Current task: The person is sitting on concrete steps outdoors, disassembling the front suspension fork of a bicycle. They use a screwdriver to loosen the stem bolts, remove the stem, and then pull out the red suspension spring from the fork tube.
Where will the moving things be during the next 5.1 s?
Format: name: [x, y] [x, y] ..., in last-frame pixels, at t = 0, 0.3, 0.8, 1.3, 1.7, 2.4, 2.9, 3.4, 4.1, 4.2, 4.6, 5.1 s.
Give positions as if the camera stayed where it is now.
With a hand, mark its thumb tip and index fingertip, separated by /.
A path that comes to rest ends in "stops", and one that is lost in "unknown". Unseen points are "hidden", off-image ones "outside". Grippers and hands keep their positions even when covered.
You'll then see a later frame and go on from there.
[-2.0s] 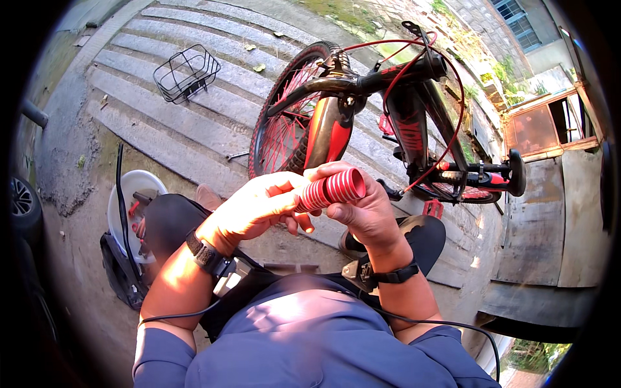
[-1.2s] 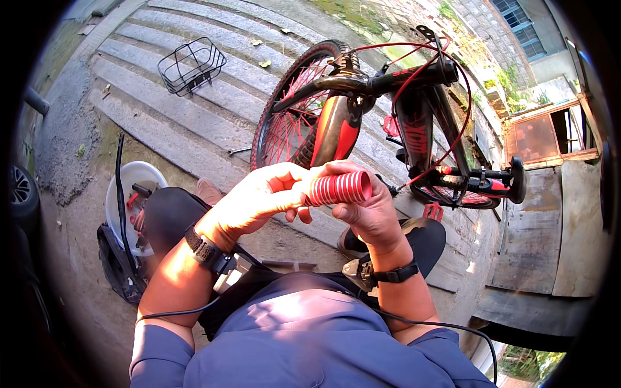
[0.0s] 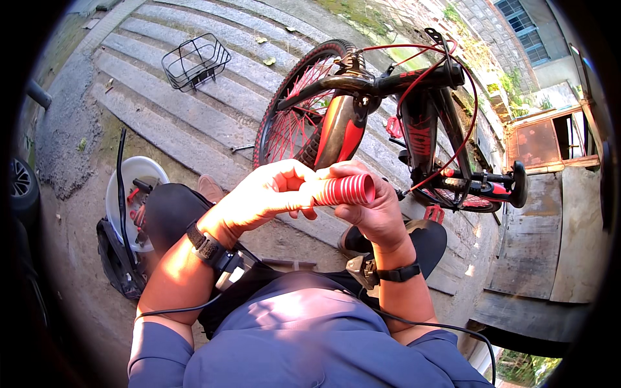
red and white ribbed tube: [343, 191] [343, 192] [338, 186] [319, 191] [315, 190] [323, 183] [321, 188] [322, 185] [124, 194] [139, 217] [167, 231] hidden
left hand: [314, 199]/[316, 185] [311, 200]/[314, 187] [314, 188]/[316, 168] [315, 197]/[323, 168] [278, 177]/[326, 179] [288, 169]/[322, 171] [312, 191]/[316, 171] [314, 188]/[316, 172] [115, 200]/[120, 195] [132, 220]/[137, 218] [160, 233]/[163, 234] [138, 218]/[142, 216]
right hand: [332, 215]/[332, 173] [337, 217]/[332, 174] [325, 202]/[332, 172] [315, 205]/[320, 173] [304, 215]/[312, 170] [312, 201]/[322, 167] [316, 200]/[319, 171] [313, 202]/[322, 165] [336, 202]/[337, 172] [328, 206]/[326, 176] [320, 203]/[313, 173] [314, 207]/[311, 176]

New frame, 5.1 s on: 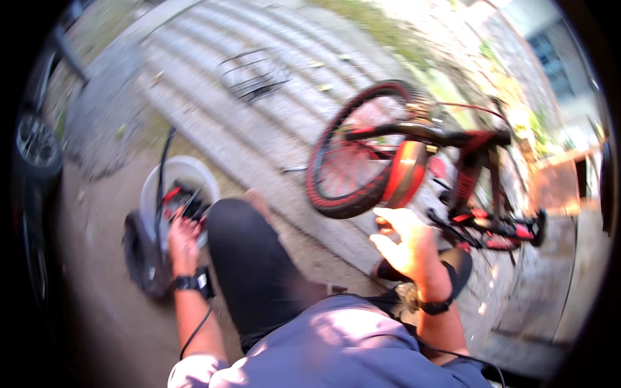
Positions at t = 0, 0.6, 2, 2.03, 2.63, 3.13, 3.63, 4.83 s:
red brake cable with black lever: [521, 162] [521, 162] [504, 177] [503, 177] [497, 169] [518, 166] [510, 144] [510, 143]
left hand: [177, 219]/[180, 217] [304, 111]/[304, 100] [346, 167]/[342, 161] [346, 167]/[342, 161] [354, 179]/[350, 172] [358, 176]/[354, 171] [377, 189]/[362, 172] [376, 189]/[360, 172]
right hand: [377, 239]/[381, 212] [521, 182]/[531, 167] [483, 205]/[478, 194] [482, 205]/[478, 194] [490, 206]/[472, 199] [505, 151]/[515, 147] [497, 133]/[496, 136] [498, 134]/[505, 122]

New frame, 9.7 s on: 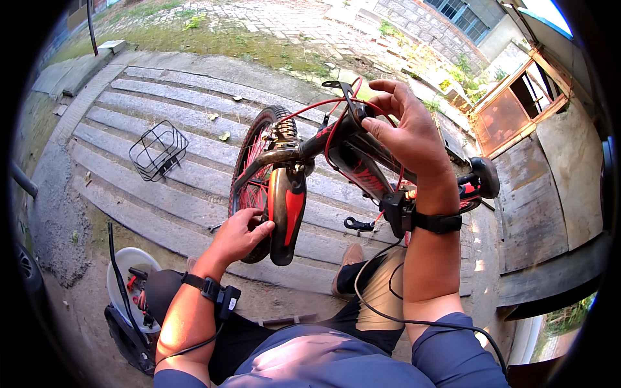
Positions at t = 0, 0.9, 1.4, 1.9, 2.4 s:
red brake cable with black lever: [390, 120] [397, 128] [412, 134] [323, 73] [345, 19]
right hand: [362, 117]/[372, 88] [397, 138]/[390, 136] [416, 135]/[401, 120] [355, 71]/[354, 64] [349, 25]/[350, 23]

